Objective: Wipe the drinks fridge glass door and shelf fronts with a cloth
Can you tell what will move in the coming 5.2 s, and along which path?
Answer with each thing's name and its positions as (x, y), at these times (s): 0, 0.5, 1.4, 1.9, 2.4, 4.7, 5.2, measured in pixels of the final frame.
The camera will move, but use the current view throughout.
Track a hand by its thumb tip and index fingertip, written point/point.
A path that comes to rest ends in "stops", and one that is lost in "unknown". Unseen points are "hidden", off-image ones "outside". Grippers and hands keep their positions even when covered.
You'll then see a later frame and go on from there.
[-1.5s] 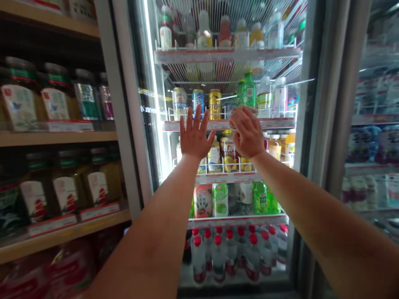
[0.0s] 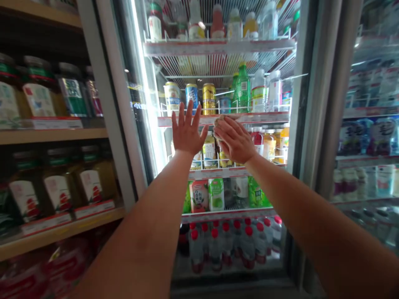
crumpled beige cloth: (224, 128) (237, 119) (240, 125) (228, 130) (240, 126) hidden (233, 131)
right hand: (222, 138)/(215, 125) (230, 132)/(223, 119) (232, 134)/(229, 122) (224, 142)/(219, 131) (231, 137)/(226, 127) unknown

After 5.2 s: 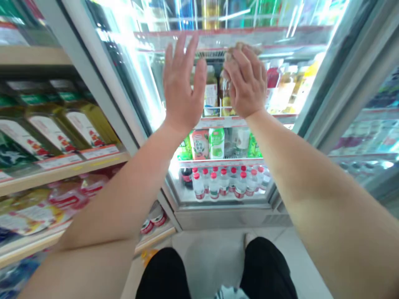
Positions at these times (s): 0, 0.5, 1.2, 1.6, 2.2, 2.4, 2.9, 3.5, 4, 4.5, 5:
crumpled beige cloth: (241, 56) (256, 49) (252, 74) (249, 78) (231, 87) (203, 89) (205, 104) (202, 76) (204, 100) (204, 107) (186, 87)
left hand: (205, 77)/(197, 49) (204, 90)/(199, 60) (201, 91)/(197, 65) (202, 91)/(198, 65) (201, 91)/(198, 65) (205, 97)/(199, 68) (205, 104)/(213, 99) (209, 99)/(220, 81) (203, 110)/(216, 93) (203, 117)/(219, 106) (193, 111)/(205, 95)
right hand: (232, 78)/(224, 62) (235, 76)/(229, 60) (237, 96)/(234, 75) (238, 103)/(235, 83) (229, 101)/(219, 80) (211, 105)/(202, 74) (232, 115)/(234, 91) stops

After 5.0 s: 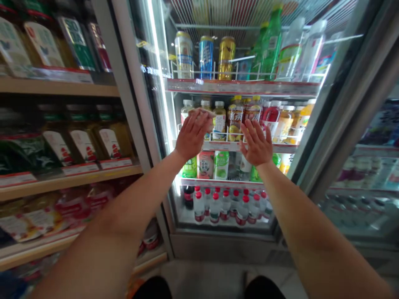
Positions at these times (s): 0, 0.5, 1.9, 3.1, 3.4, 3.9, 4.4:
crumpled beige cloth: (202, 119) (199, 128) (197, 130) (242, 104) (227, 131) (227, 107) (229, 114)
left hand: (205, 137)/(217, 126) (201, 140)/(212, 131) (201, 141)/(195, 124) (200, 139)/(203, 123) (198, 138)/(202, 121) stops
right hand: (240, 142)/(242, 125) (240, 143)/(242, 126) (200, 138)/(195, 124) (235, 122)/(234, 106) (226, 138)/(216, 128) (225, 123)/(219, 109) (229, 125)/(223, 113)

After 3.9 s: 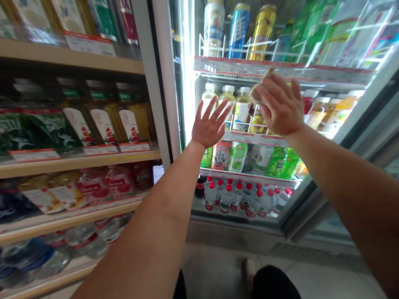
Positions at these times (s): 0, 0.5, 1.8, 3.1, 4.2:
crumpled beige cloth: (266, 90) (265, 99) (291, 91) (270, 111) (267, 115)
right hand: (260, 109)/(255, 92) (263, 112)/(257, 97) (277, 109)/(280, 88) (263, 126)/(258, 110) (261, 129)/(254, 115)

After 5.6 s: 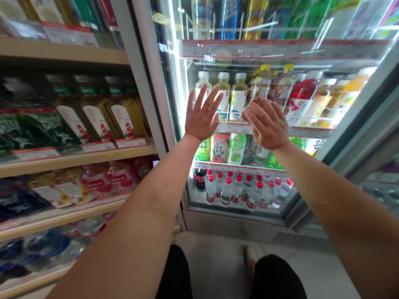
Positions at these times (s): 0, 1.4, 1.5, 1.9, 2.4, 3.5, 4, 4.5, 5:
crumpled beige cloth: (256, 110) (257, 113) (252, 116) (261, 112) (253, 120) (253, 120) (257, 118) (270, 54) (243, 85)
right hand: (253, 123)/(245, 107) (251, 127)/(244, 111) (247, 132)/(239, 119) (253, 126)/(248, 110) (248, 133)/(240, 120) (247, 134)/(238, 120) (253, 130)/(246, 114) (259, 80)/(256, 51) (242, 102)/(233, 85)

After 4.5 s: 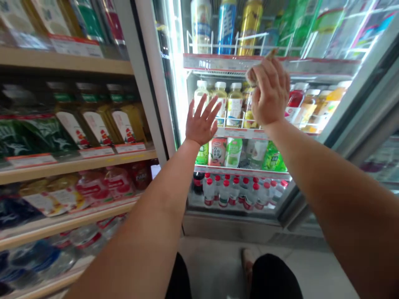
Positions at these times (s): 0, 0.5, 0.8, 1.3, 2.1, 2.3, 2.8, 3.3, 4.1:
crumpled beige cloth: (262, 71) (239, 95) (243, 94) (245, 93) (250, 91) (250, 92) (257, 87) (240, 105) (358, 87)
right hand: (253, 91)/(251, 68) (239, 111)/(231, 95) (238, 113)/(232, 96) (242, 110)/(235, 94) (245, 108)/(240, 91) (245, 109)/(238, 93) (252, 102)/(249, 84) (235, 121)/(228, 112) (344, 93)/(375, 75)

